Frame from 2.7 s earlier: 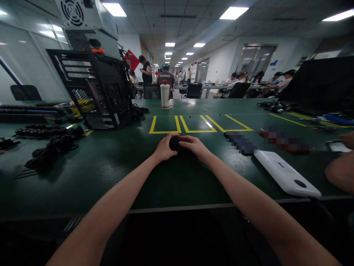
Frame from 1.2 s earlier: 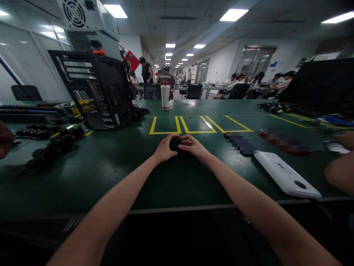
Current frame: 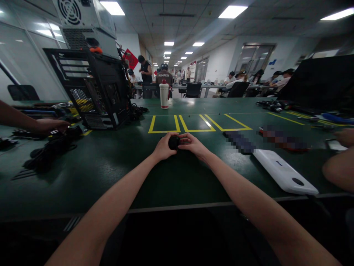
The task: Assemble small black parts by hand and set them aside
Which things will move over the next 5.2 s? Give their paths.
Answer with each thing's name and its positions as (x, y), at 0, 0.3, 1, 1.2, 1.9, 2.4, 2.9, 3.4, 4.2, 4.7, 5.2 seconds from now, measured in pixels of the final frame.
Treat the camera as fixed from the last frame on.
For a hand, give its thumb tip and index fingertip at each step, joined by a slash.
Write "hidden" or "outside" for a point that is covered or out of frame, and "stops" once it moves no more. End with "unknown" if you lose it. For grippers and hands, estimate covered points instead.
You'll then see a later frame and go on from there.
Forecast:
small black plastic part: (174, 143) (174, 143) (174, 142) (174, 142) (173, 143) (174, 143) (174, 142) (173, 142) (174, 180) (147, 200) (117, 192)
left hand: (176, 151)/(178, 135) (176, 151)/(178, 136) (176, 150)/(178, 135) (176, 151)/(178, 135) (176, 151)/(178, 135) (176, 150)/(178, 135) (176, 150)/(178, 135) (176, 149)/(175, 133) (171, 187)/(176, 160) (154, 204)/(159, 190) unknown
right hand: (179, 147)/(179, 138) (179, 142)/(179, 137) (179, 144)/(178, 136) (178, 147)/(178, 138) (179, 142)/(179, 138) (180, 143)/(180, 138) (180, 146)/(179, 138) (185, 142)/(185, 137) (183, 192)/(179, 168) (193, 197)/(192, 177) (225, 186)/(220, 178)

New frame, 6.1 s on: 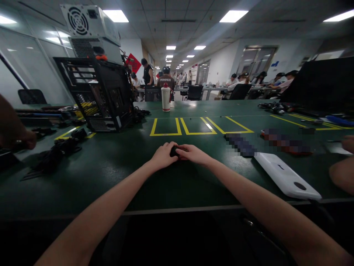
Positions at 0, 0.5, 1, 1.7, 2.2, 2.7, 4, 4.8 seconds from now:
left hand: (177, 158)/(178, 147) (179, 154)/(176, 139) (180, 153)/(179, 138) stops
right hand: (177, 151)/(175, 149) (178, 150)/(177, 143) (179, 149)/(178, 143) stops

